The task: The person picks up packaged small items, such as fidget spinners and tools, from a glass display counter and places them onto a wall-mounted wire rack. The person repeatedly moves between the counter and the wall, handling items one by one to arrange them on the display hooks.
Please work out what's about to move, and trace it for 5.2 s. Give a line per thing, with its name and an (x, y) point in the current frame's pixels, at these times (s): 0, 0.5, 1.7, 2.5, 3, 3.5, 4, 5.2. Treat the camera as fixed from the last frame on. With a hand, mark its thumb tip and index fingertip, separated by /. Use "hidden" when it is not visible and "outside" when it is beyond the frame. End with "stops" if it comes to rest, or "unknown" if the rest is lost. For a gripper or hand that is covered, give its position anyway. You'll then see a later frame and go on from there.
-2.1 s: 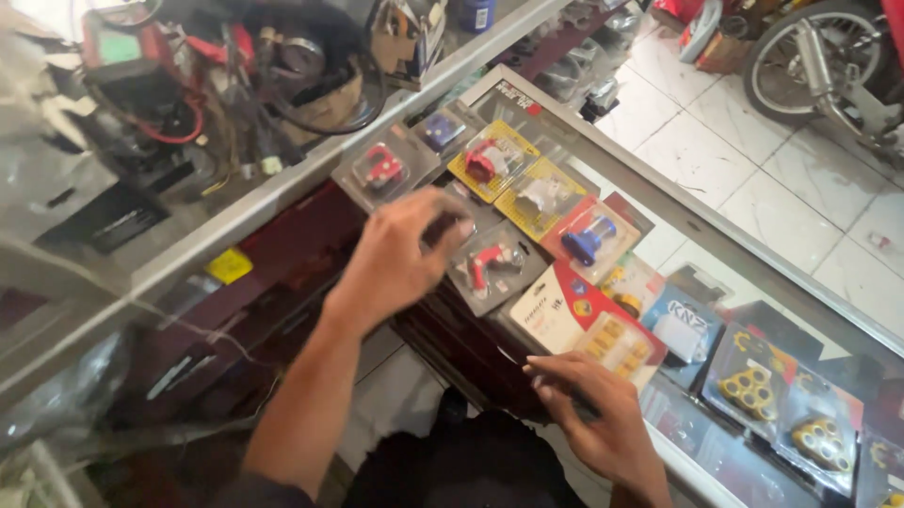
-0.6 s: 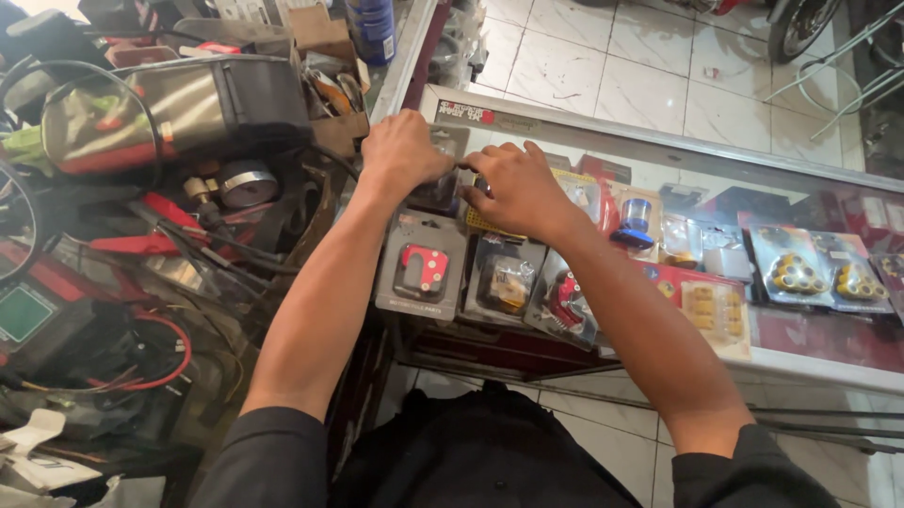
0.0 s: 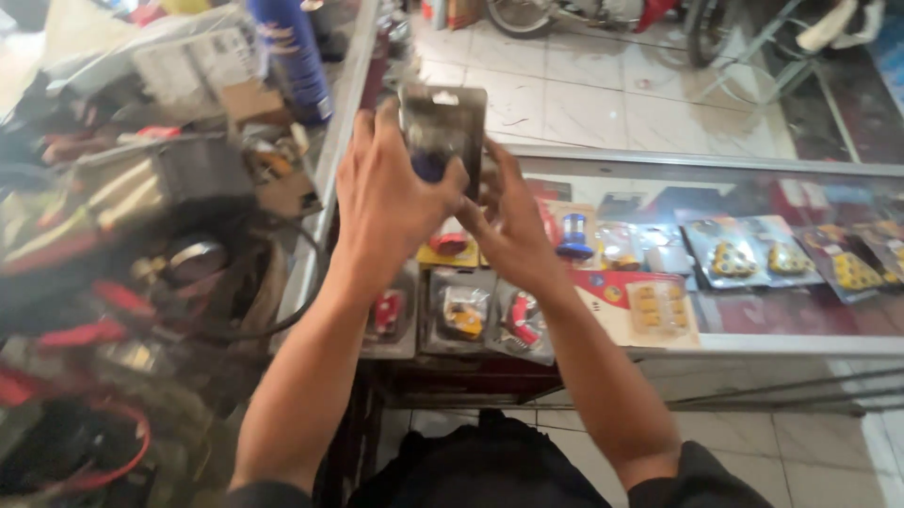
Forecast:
gray blister pack with blue part: (442, 141) (599, 315) outside outside outside outside hidden hidden
left hand: (456, 165)/(399, 104) (552, 310)/(548, 297) outside outside outside outside unknown
right hand: (460, 197)/(482, 141) (630, 339)/(618, 310) outside outside outside outside unknown

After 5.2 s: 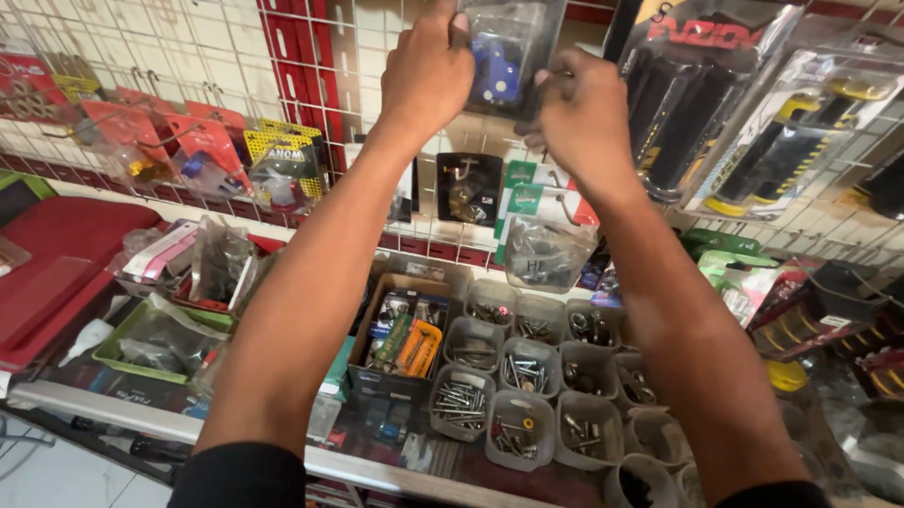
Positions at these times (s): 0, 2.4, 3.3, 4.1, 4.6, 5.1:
gray blister pack with blue part: (501, 54) (487, 98) hidden hidden hidden hidden
left hand: (461, 20)/(462, 8) (447, 108)/(447, 85) outside outside outside outside
right hand: (544, 77)/(536, 66) (504, 133)/(515, 82) outside outside outside outside

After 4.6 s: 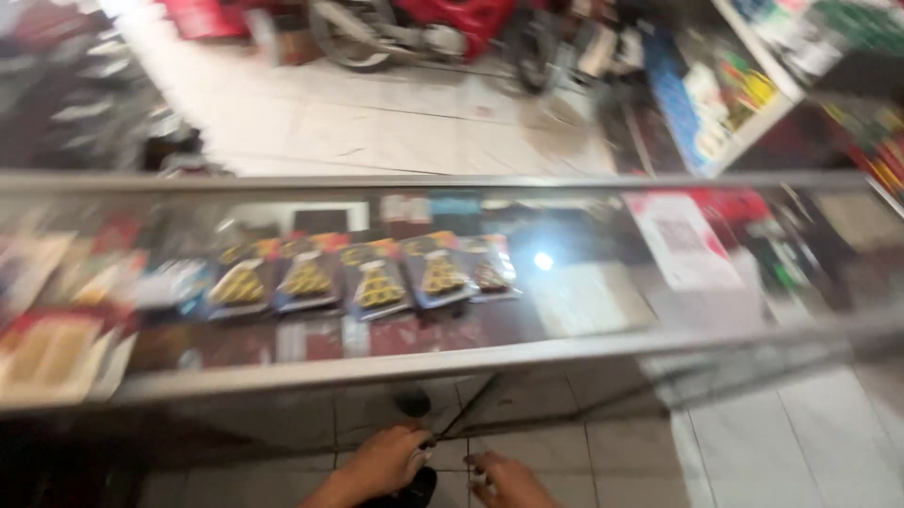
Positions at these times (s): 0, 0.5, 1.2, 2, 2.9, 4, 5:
left hand: (429, 457)/(430, 443) (343, 496)/(345, 484) outside outside outside outside outside
right hand: (472, 487)/(466, 462) (370, 507)/(364, 481) outside/(9, 504) outside outside outside outside

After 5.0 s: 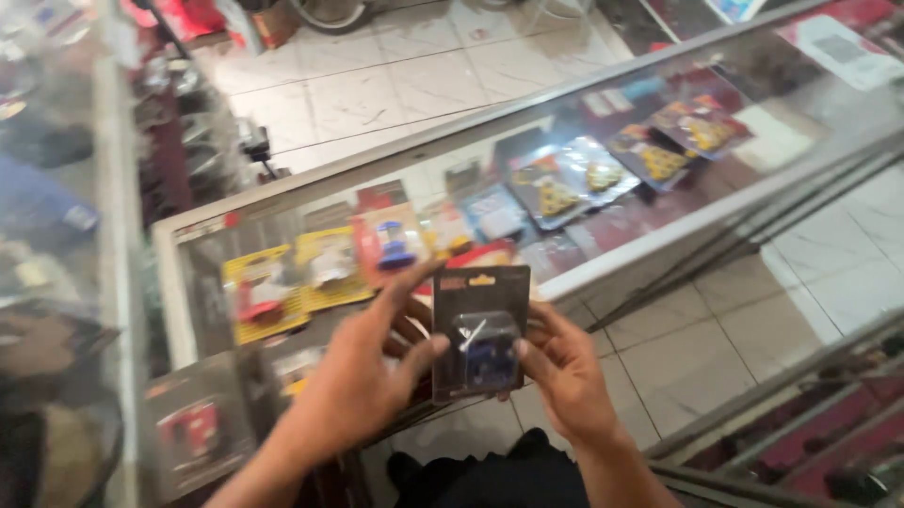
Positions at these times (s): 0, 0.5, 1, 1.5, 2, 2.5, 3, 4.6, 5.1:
dark blister pack with blue part: (480, 333) (777, 327) outside outside outside outside outside hidden hidden
left hand: (436, 350)/(434, 259) (770, 331)/(765, 258) outside outside outside outside outside unknown
right hand: (519, 345)/(501, 304) (823, 338)/(797, 313) outside outside outside outside outside unknown

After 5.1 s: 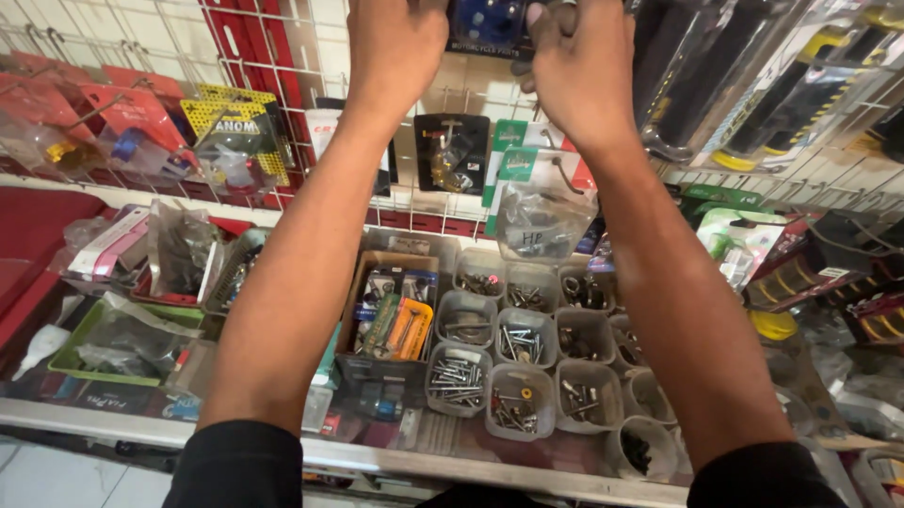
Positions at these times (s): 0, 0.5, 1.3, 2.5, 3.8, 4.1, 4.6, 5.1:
dark blister pack with blue part: (492, 17) (476, 41) (476, 41) hidden hidden hidden hidden hidden
right hand: (535, 8)/outside (544, 57)/(549, 30) outside outside outside outside unknown

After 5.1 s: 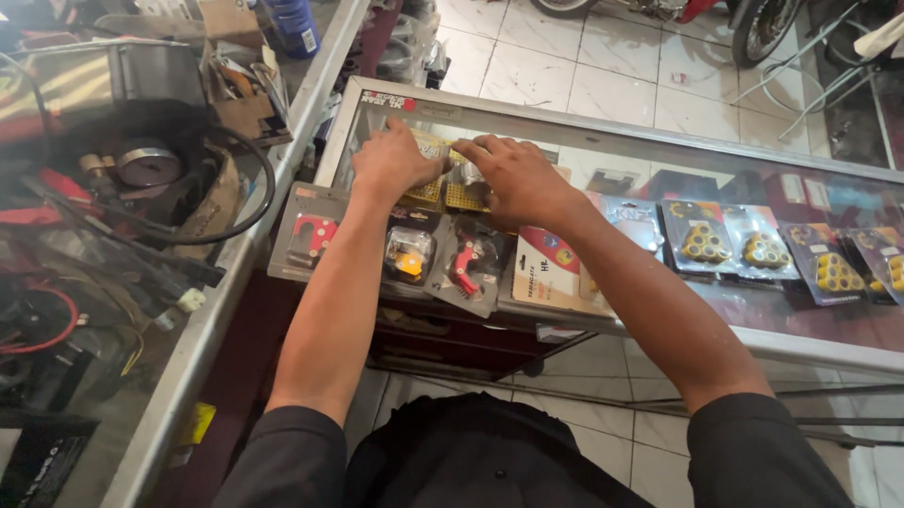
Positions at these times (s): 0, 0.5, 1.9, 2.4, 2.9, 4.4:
yellow blister pack with red part: (425, 169) (442, 119) outside outside outside hidden
left hand: (447, 165)/(387, 127) (479, 143)/(389, 66) outside outside outside unknown
right hand: (495, 202)/(457, 145) (486, 175)/(493, 126) outside outside outside unknown

